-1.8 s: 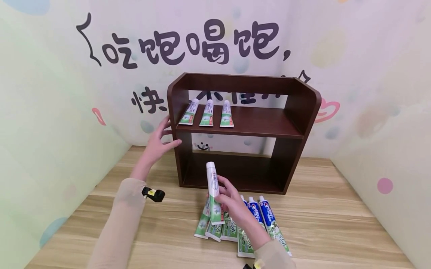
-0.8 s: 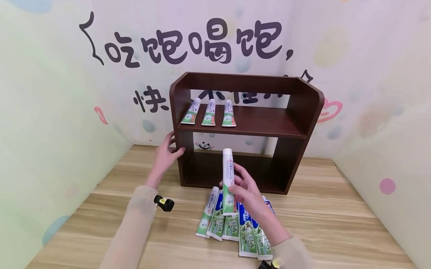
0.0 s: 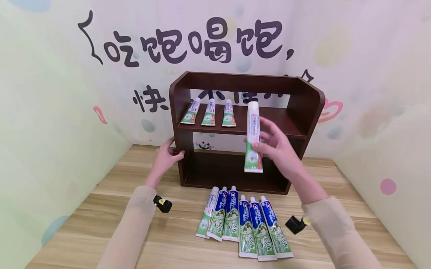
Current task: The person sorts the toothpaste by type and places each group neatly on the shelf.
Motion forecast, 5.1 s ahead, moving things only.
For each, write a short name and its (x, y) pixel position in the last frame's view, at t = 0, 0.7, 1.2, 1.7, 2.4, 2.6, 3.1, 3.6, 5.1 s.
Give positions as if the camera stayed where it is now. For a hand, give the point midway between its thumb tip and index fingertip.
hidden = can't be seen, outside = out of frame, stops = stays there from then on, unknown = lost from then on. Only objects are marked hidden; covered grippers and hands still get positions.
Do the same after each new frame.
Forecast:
white and green toothpaste tube: (254, 137) (262, 99) (258, 102) (256, 107) (255, 107) (255, 106) (252, 110) (251, 112) (249, 115)
right hand: (254, 129) (262, 93) (259, 96) (258, 102) (256, 104) (255, 104) (250, 109) (249, 112) (247, 117)

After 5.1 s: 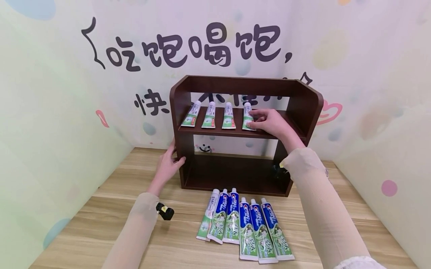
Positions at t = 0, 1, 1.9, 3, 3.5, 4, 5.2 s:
right hand: (247, 119) (247, 118) (249, 110) (221, 156) (215, 170) (210, 182) (212, 200)

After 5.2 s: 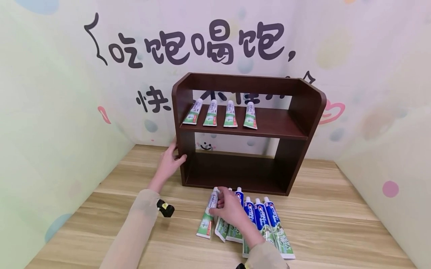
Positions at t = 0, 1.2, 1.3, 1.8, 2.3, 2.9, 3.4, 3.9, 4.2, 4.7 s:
white and green toothpaste tube: (209, 213) (206, 212) (205, 212) (207, 203) (214, 192) (218, 186) (218, 187) (222, 185) (226, 186) (235, 178)
right hand: (212, 198) (199, 204) (199, 204) (203, 193) (211, 184) (220, 180) (217, 185) (222, 187) (226, 190) (235, 183)

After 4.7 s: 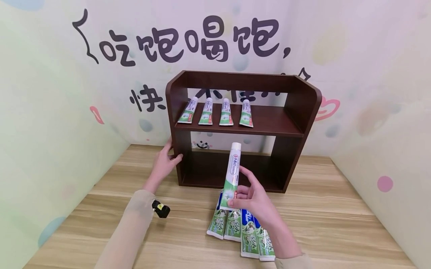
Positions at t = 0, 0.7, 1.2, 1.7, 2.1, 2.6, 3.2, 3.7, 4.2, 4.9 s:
white and green toothpaste tube: (232, 177) (248, 154) (261, 136) (270, 117) (279, 98) (278, 99) (278, 107) (274, 110) (271, 113) (269, 116)
right hand: (231, 183) (248, 164) (261, 145) (271, 128) (279, 111) (277, 108) (274, 112) (272, 114) (272, 117) (270, 120)

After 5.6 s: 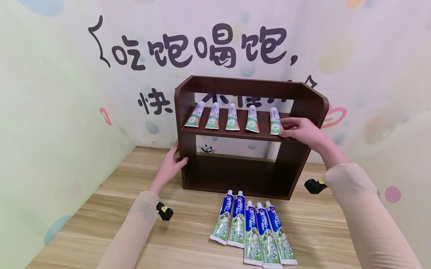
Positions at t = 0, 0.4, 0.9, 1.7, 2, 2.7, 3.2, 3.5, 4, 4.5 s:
left hand: (184, 147) (184, 147) (184, 148) (184, 148) (184, 148) (184, 147) (184, 148) (184, 153) (184, 161) (184, 169)
right hand: (278, 126) (278, 128) (279, 127) (280, 139) (278, 152) (276, 174) (277, 188) (278, 191) (279, 193) (278, 195)

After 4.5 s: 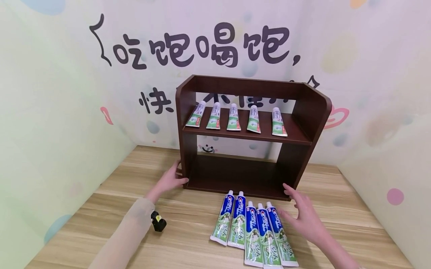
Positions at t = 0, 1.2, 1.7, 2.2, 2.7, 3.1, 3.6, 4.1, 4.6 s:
blue and green Crest toothpaste tube: (280, 234) (280, 234) (280, 234) (280, 233) (280, 234) (280, 234) (280, 234) (282, 236) (278, 220)
left hand: (185, 169) (185, 178) (186, 178) (184, 174) stops
right hand: (279, 196) (276, 206) (276, 213) (274, 220) (274, 221) (274, 221) (274, 221) (274, 225) (273, 209)

